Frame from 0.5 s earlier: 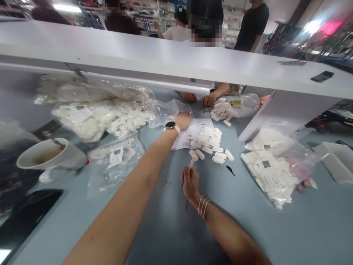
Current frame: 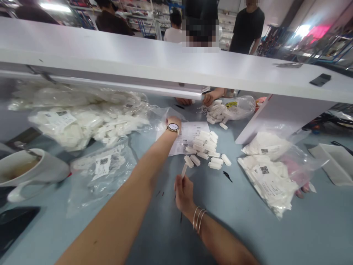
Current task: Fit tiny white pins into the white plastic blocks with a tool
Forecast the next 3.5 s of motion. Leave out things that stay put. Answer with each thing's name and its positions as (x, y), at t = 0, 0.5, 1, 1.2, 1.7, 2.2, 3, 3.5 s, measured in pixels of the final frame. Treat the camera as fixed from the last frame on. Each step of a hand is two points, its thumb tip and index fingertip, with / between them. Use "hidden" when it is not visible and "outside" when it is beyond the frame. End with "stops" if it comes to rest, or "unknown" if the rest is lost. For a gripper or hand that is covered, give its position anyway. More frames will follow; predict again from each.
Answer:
white plastic block: hidden hidden (157, 172) (157, 188) (159, 187) (158, 192) stops
white-handled pointed tool: (184, 172) (183, 172) (184, 171) (184, 173) (182, 177) (176, 189) (170, 184) (171, 184)
left hand: (187, 122)/(185, 118) (181, 125)/(180, 121) (160, 157)/(157, 167) (157, 177)/(156, 183) (146, 186)/(148, 185) (160, 196)/(161, 185) (147, 183)/(151, 181) (147, 190)/(149, 193)
right hand: (178, 175)/(176, 187) (177, 175)/(177, 186) (177, 175)/(178, 186) (173, 179)/(175, 184) (166, 188)/(180, 191) (166, 195)/(170, 201) (164, 194)/(163, 192) (164, 195)/(164, 192)

